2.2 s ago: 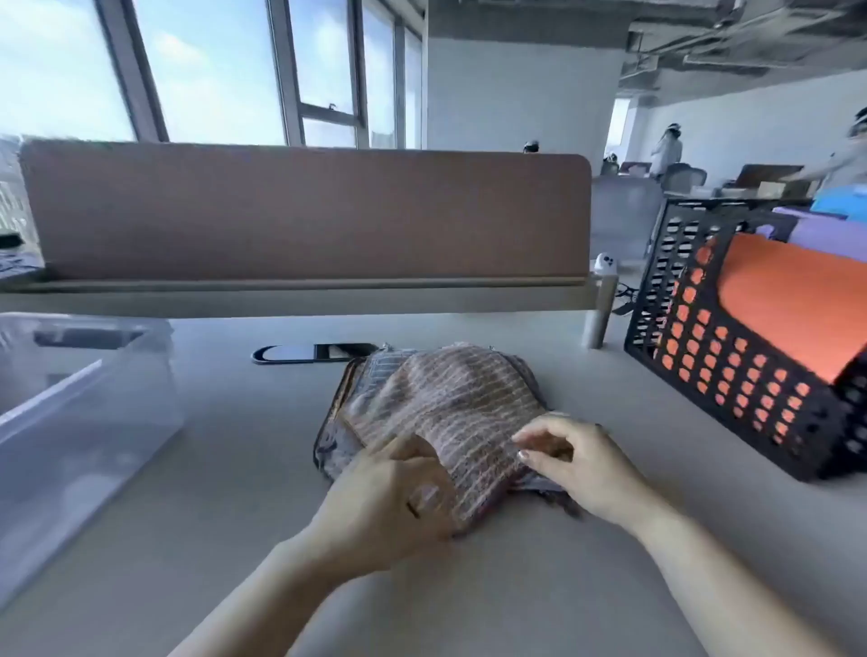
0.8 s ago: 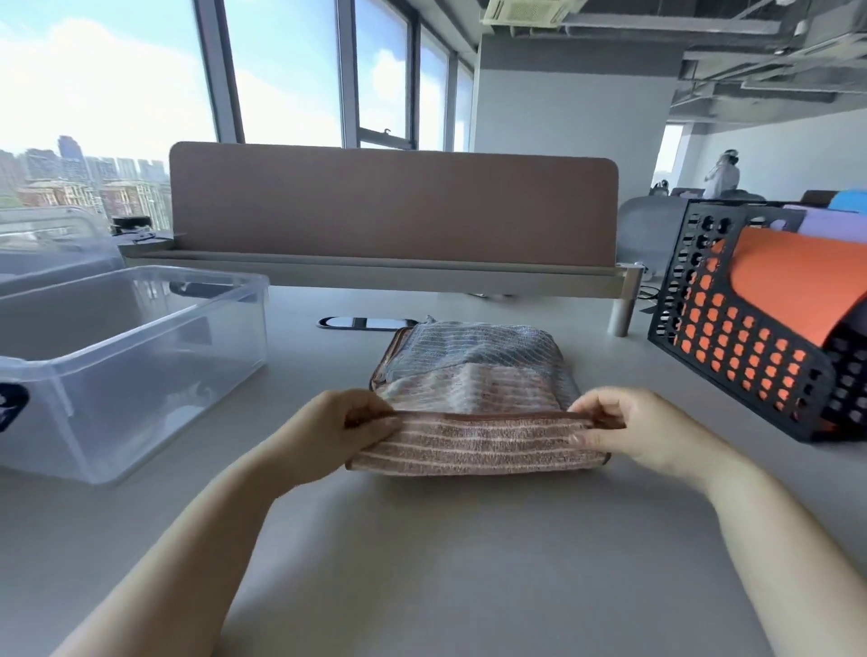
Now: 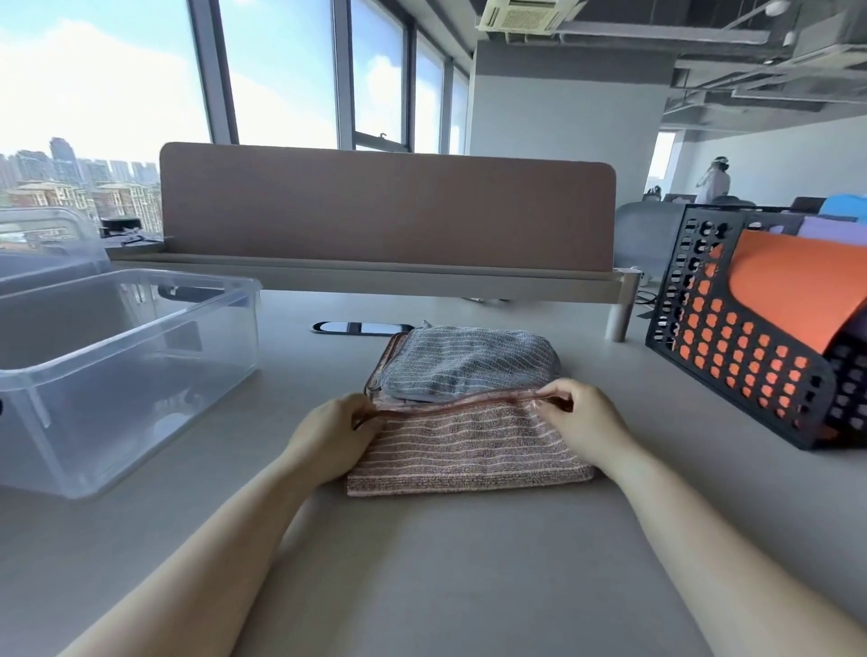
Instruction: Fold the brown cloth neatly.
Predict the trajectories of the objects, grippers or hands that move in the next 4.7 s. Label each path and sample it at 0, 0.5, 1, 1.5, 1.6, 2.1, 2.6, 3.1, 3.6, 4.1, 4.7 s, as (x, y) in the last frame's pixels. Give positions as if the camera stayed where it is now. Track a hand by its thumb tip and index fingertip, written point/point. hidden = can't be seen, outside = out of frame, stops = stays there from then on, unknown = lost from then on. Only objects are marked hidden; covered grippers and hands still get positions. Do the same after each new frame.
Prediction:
brown striped cloth: (469, 447) (477, 415) (479, 418) (481, 439) (476, 465) (444, 474) (446, 474) (544, 489) (548, 469) (546, 474) (548, 481)
left hand: (379, 417)/(376, 417) (373, 372)/(380, 371) (373, 378)/(351, 370) (373, 378)/(383, 378) (377, 402)/(383, 401) (386, 413)/(361, 395) (394, 443)/(365, 410) (542, 435)/(537, 367) (511, 500)/(543, 430) (517, 505)/(548, 455) (529, 446)/(539, 413)
right hand: (532, 402)/(532, 396) (594, 371)/(584, 369) (584, 368)/(593, 352) (575, 385)/(570, 388) (563, 412)/(562, 418) (448, 452)/(441, 411) (433, 497)/(435, 438) (535, 373)/(522, 407) (571, 437)/(572, 436) (570, 451)/(577, 448) (541, 414)/(524, 389)

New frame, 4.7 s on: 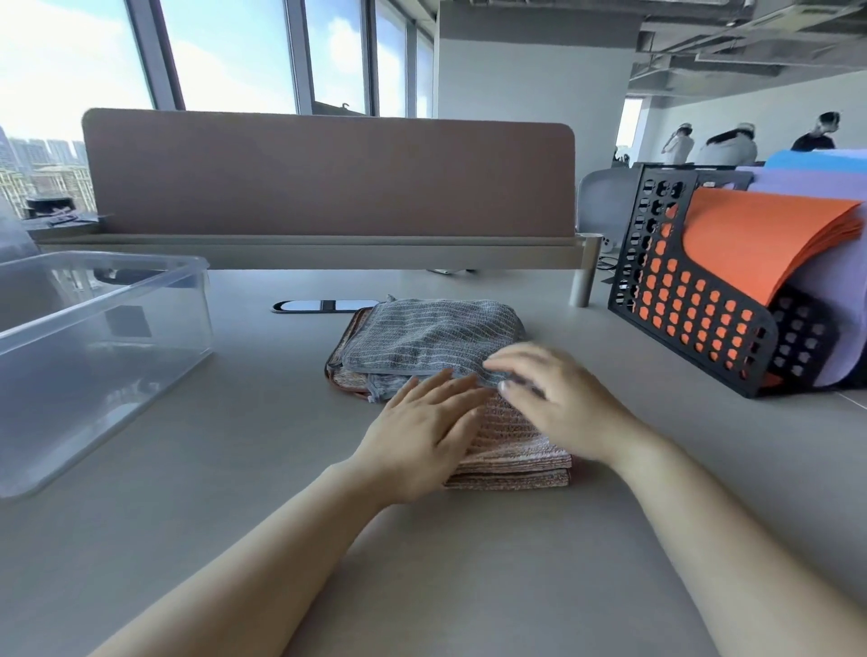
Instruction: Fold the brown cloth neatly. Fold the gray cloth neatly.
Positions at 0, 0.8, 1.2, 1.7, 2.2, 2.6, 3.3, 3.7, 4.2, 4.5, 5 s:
brown striped cloth: (507, 443) (342, 450) (234, 407) (183, 420) (160, 430) stops
gray striped cloth: (433, 340) (433, 340) (433, 340) (433, 340) (433, 340) (436, 344) (442, 336) (447, 348) (455, 407) (448, 399) (446, 395)
left hand: (485, 410)/(496, 377) (303, 447)/(339, 401) (234, 400)/(253, 386) (222, 420)/(223, 388) (284, 397)/(279, 364) (405, 379)/(409, 342) (361, 351)/(370, 347) (398, 376)/(402, 371) (374, 406)/(383, 406) (358, 361)/(358, 359) (364, 353)/(370, 347)
right hand: (497, 378)/(481, 355) (359, 464)/(350, 413) (188, 454)/(213, 393) (242, 430)/(233, 402) (399, 389)/(389, 379) (496, 398)/(496, 383) (538, 341)/(534, 343) (535, 377)/(540, 386) (559, 420)/(559, 419) (526, 362)/(527, 369) (528, 363)/(527, 357)

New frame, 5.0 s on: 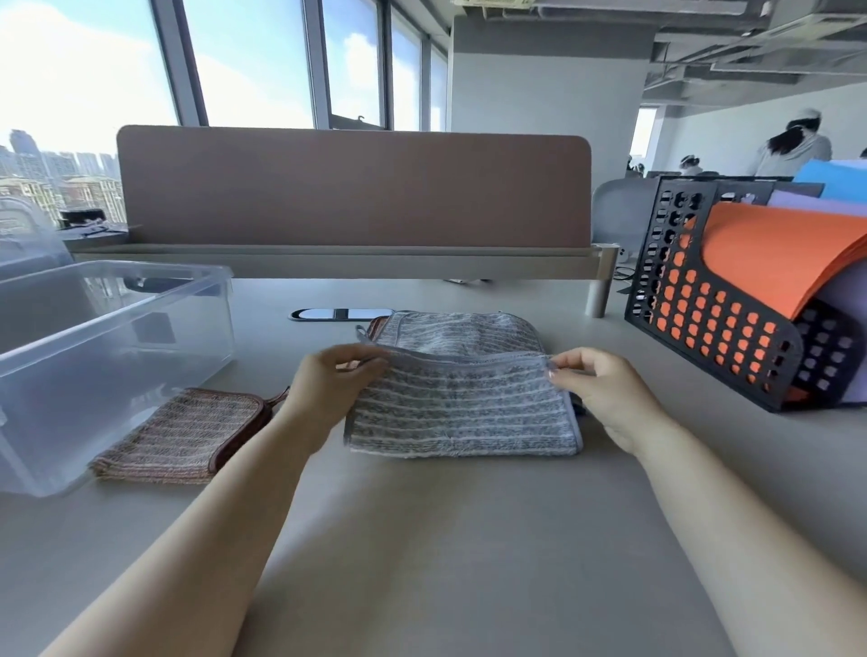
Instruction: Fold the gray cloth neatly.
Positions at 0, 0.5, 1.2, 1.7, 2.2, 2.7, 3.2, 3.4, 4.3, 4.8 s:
gray striped cloth: (463, 405) (473, 400) (473, 395) (471, 422) (439, 444) (438, 445) (528, 461) (529, 435) (528, 454) (424, 456)
left hand: (383, 362)/(389, 356) (387, 361)/(376, 363) (377, 359)/(357, 337) (373, 366)/(366, 363) (377, 391)/(356, 421) (374, 376)/(356, 389) (547, 422)/(532, 363) (547, 455)/(537, 362) (518, 436)/(538, 412) (422, 462)/(444, 416)
right hand: (545, 373)/(545, 367) (566, 352)/(567, 350) (572, 352)/(570, 330) (559, 370)/(557, 372) (463, 411)/(446, 377) (454, 445)/(448, 408) (522, 356)/(523, 379) (538, 391)/(545, 386) (553, 420)/(561, 400) (448, 429)/(459, 419)

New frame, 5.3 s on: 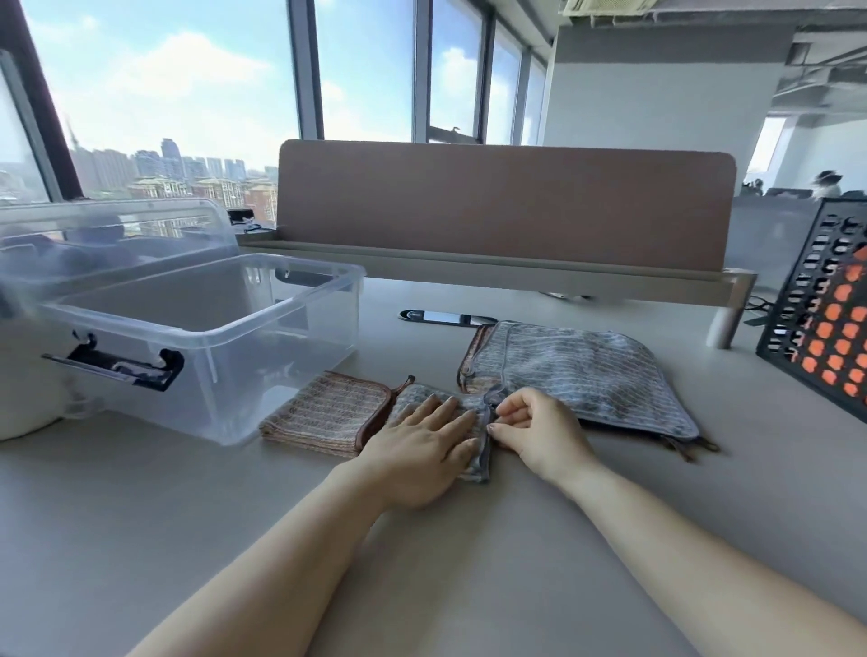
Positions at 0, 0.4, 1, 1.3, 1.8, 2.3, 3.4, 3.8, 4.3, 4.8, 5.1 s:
gray striped cloth: (583, 377) (583, 377) (581, 370) (606, 368) (704, 438) (650, 416) (680, 437) (679, 436) (679, 468) (644, 478) (634, 475)
left hand: (475, 437)/(478, 404) (484, 444)/(485, 405) (565, 420)/(556, 381) (582, 389)/(582, 385) (592, 433)/(611, 430) (563, 362)/(551, 359) (566, 356)/(549, 365) (561, 357)/(559, 366) (560, 384)/(550, 381) (561, 415)/(537, 427) (560, 407)/(538, 412)
right hand: (488, 427)/(499, 414) (499, 420)/(504, 412) (654, 422)/(654, 419) (742, 407)/(737, 404) (829, 478)/(829, 480) (720, 398)/(726, 401) (782, 405)/(792, 399) (780, 397)/(762, 388) (761, 420)/(756, 431) (641, 467)/(618, 420) (634, 478)/(616, 423)

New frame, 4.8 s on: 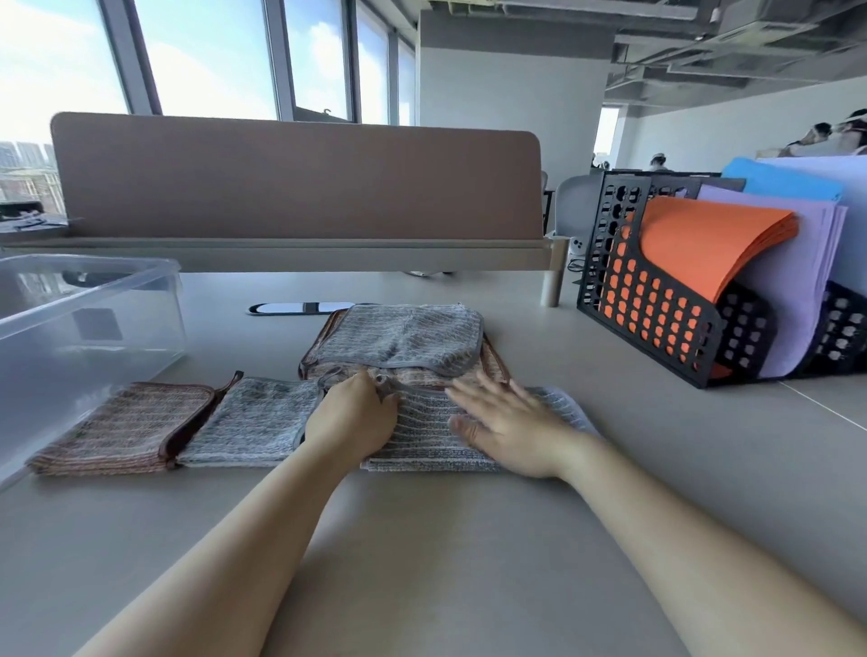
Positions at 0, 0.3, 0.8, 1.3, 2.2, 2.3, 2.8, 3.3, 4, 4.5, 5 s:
gray striped cloth: (454, 431) (445, 430) (447, 431) (528, 434) (552, 425) (553, 425) (546, 425) (486, 397) (294, 377) (267, 409) (269, 410)
left hand: (391, 387)/(370, 402) (386, 379)/(370, 387) (402, 401)/(375, 410) (492, 361)/(481, 315) (518, 454)/(549, 409) (524, 457)/(551, 414) (530, 407)/(501, 359) (455, 330)/(467, 352) (259, 341)/(273, 335) (239, 373)/(244, 359) (238, 381)/(242, 364)
right hand: (450, 421)/(443, 383) (444, 433)/(441, 386) (440, 430)/(429, 384) (532, 328)/(511, 367) (558, 400)/(563, 406) (559, 400)/(565, 405) (554, 401)/(556, 395) (511, 333)/(497, 345) (342, 365)/(346, 313) (292, 408)/(308, 363) (293, 413)/(311, 362)

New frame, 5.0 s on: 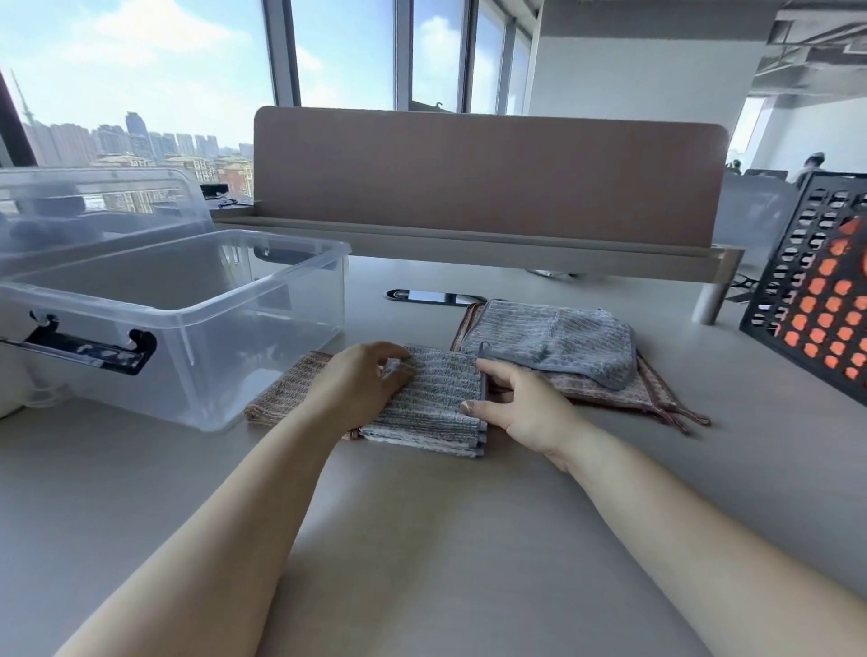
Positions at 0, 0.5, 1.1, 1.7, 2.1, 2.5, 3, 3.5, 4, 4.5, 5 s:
gray striped cloth: (555, 340) (555, 340) (555, 340) (666, 393) (697, 458) (681, 462) (703, 441) (696, 426) (689, 422) (648, 453) (693, 453)
left hand: (411, 365)/(410, 348) (463, 403)/(464, 369) (566, 381)/(559, 345) (589, 424)/(596, 418) (591, 389)/(579, 397) (589, 417)/(561, 410) (596, 371)/(584, 390) (586, 371)/(581, 344) (584, 355)/(573, 346) (574, 386)/(548, 424) (640, 394)/(610, 360)
right hand: (461, 403)/(473, 354) (534, 373)/(531, 365) (618, 364)/(606, 362) (771, 441)/(771, 435) (781, 438)/(787, 437) (742, 444)/(744, 438) (813, 396)/(803, 386) (807, 389)/(821, 364) (789, 370)/(781, 374) (693, 399)/(685, 363) (742, 354)/(683, 381)

